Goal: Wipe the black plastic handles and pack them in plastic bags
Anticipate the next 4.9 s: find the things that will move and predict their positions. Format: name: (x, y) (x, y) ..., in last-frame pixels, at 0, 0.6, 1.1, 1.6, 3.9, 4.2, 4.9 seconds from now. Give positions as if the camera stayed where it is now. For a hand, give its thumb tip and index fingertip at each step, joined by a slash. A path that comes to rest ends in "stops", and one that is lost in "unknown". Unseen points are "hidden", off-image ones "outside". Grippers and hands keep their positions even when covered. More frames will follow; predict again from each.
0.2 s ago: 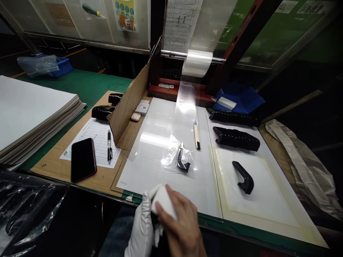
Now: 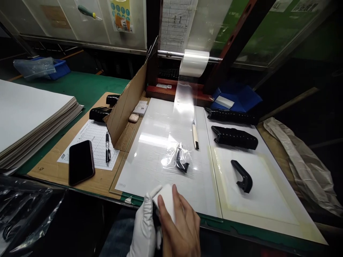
white sponge pad: (166, 201) (189, 219) (179, 212) (184, 189) (150, 218) (160, 198) (172, 184)
black plastic handle: (156, 217) (167, 214) (167, 219) (164, 203) (167, 199) (147, 221) (141, 214)
left hand: (151, 194)/(161, 190) (159, 196)/(167, 193) (162, 196)/(165, 191) (159, 191)/(170, 227) (164, 209)/(165, 201) (159, 212)/(159, 199) (146, 205)/(145, 190)
right hand: (179, 210)/(170, 190) (191, 212)/(180, 196) (187, 218)/(173, 201) (177, 206)/(175, 186) (166, 217)/(154, 204) (166, 214)/(157, 196) (170, 197)/(169, 178)

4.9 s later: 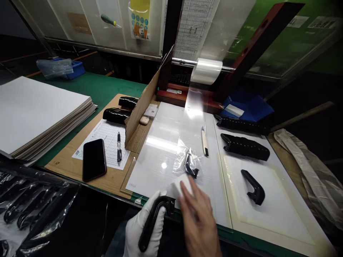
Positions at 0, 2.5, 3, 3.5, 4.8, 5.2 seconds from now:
white sponge pad: (181, 188) (161, 147) stops
black plastic handle: (152, 216) (219, 215) (194, 151) (193, 171) stops
utility knife: (205, 142) (205, 142) (205, 142) (205, 142) (217, 125) (192, 130)
roll of clear plastic film: (206, 72) (206, 72) (206, 72) (213, 69) (209, 70) (209, 70)
clear plastic bag: (188, 156) (188, 156) (187, 158) (191, 159) (189, 179) (185, 181)
left hand: (159, 207)/(156, 193) (230, 209)/(234, 213) (179, 174)/(179, 167) (177, 165)/(177, 170) (190, 131)/(189, 112) (184, 136)/(186, 126)
right hand: (182, 202)/(182, 183) (251, 234)/(254, 230) (190, 137)/(189, 136) (205, 179)/(201, 183) (219, 127)/(212, 125) (196, 130)/(191, 129)

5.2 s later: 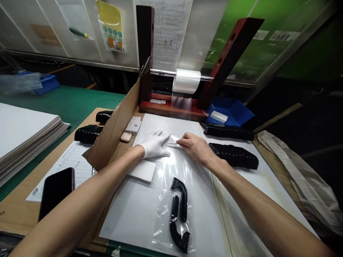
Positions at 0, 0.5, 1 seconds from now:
utility knife: (178, 144) (196, 148) (196, 155)
left hand: (170, 152)/(172, 139) (173, 150)/(173, 142) (179, 156)/(178, 147)
right hand: (182, 144)/(177, 143) (190, 153)/(192, 152) (193, 163)/(190, 166)

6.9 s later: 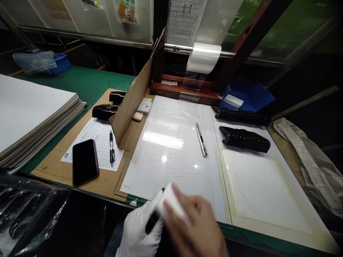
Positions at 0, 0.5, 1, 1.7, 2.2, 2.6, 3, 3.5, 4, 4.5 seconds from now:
white sponge pad: (171, 203) (146, 233) (151, 222) (173, 185) (161, 193) (156, 202) (180, 187) (180, 192) (179, 198) (181, 195)
black plastic handle: (153, 220) (157, 203) (158, 200) (149, 207) (148, 213) (147, 218) (156, 202) (158, 202) (161, 203) (160, 210)
left hand: (160, 210)/(162, 193) (153, 225)/(154, 204) (153, 222)/(155, 202) (147, 210)/(151, 197) unknown
right hand: (170, 216)/(161, 202) (161, 218)/(152, 208) (163, 214)/(155, 205) (170, 198)/(161, 183) (169, 206)/(152, 198) (171, 209)/(157, 195) (179, 205)/(170, 188) unknown

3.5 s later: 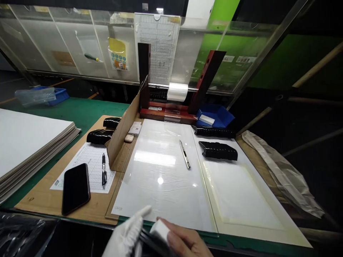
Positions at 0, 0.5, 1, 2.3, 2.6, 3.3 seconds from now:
white sponge pad: (168, 206) (167, 211) (169, 208) (176, 216) (142, 256) (159, 211)
black plastic handle: (149, 219) (151, 218) (151, 228) (161, 242) (158, 220) (136, 240)

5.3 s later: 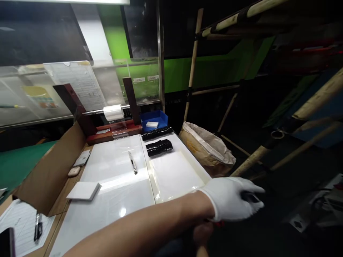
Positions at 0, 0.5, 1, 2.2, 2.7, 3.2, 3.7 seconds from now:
black plastic handle: (249, 196) (176, 210) (118, 221) (99, 214) (122, 190) stops
roll of clear plastic film: (114, 113) (114, 113) (114, 113) (98, 119) (92, 122) (105, 118) (105, 118)
left hand: (266, 207)/(266, 193) (234, 203)/(238, 205) (118, 209)/(124, 204) (88, 192)/(82, 208) (104, 203)/(112, 193) (106, 181)/(109, 191) (103, 184)/(107, 180)

